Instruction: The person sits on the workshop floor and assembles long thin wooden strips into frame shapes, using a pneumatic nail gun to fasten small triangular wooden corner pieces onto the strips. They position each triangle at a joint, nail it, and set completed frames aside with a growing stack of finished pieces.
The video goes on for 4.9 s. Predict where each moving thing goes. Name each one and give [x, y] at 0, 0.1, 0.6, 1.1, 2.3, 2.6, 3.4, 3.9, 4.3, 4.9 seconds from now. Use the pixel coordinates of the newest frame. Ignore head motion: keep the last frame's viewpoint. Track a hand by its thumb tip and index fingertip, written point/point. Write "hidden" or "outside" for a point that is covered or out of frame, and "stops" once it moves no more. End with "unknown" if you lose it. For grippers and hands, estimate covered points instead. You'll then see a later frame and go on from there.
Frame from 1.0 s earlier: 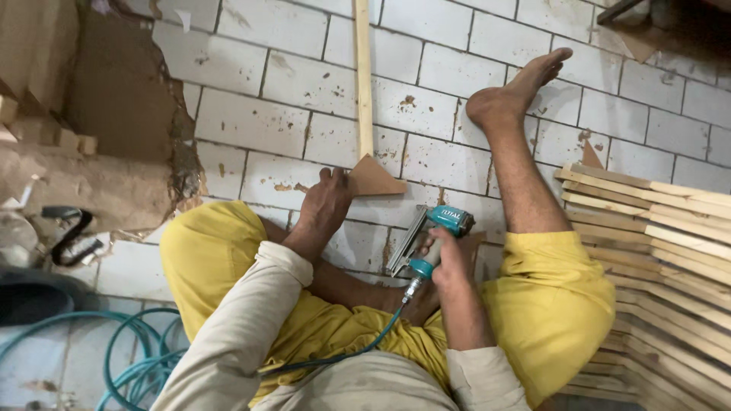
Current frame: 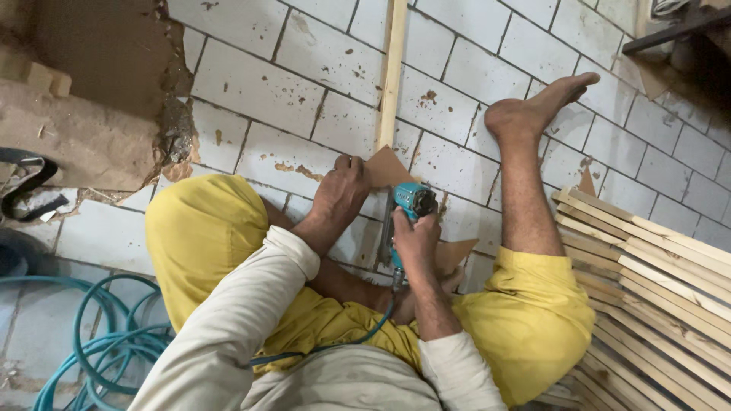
teal pneumatic nail gun: [408, 213] [408, 215] [417, 228] [393, 214] [402, 181] [399, 194] [411, 235] [419, 265] [431, 276] [431, 276]
wooden strip frame with triangular corner piece: [393, 69] [394, 67] [400, 64] [399, 62] [395, 44] [393, 45] [394, 43] [391, 13] [352, 9] [352, 79]
left hand: [353, 189]/[354, 178] [353, 187]/[354, 177] [348, 183]/[354, 179] [356, 182]/[358, 176] [369, 169]/[354, 160] [369, 168]/[353, 158] [371, 171]/[354, 158] [346, 193]/[338, 175] [274, 196]/[278, 165] [274, 249]/[277, 215]
right hand: [401, 209]/[405, 208] [401, 210]/[407, 208] [410, 219]/[413, 215] [385, 209]/[394, 207] [399, 177]/[402, 181] [399, 189]/[403, 191] [414, 216]/[413, 214] [456, 230]/[480, 224] [577, 250]/[604, 237] [523, 140]/[547, 134]

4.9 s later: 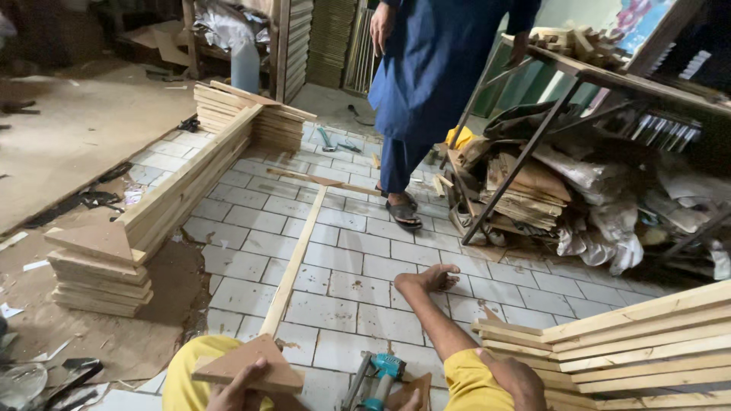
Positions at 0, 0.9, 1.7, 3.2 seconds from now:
wooden strip frame with triangular corner piece: [297, 257] [229, 176] [273, 258] [275, 256]
left hand: [260, 360]/[262, 347] [165, 324]/[171, 300] [222, 375]/[225, 366] [192, 365]/[211, 357]
right hand: [405, 287]/[421, 284] [401, 285]/[420, 287] [399, 278]/[419, 284] [485, 358]/[511, 376]

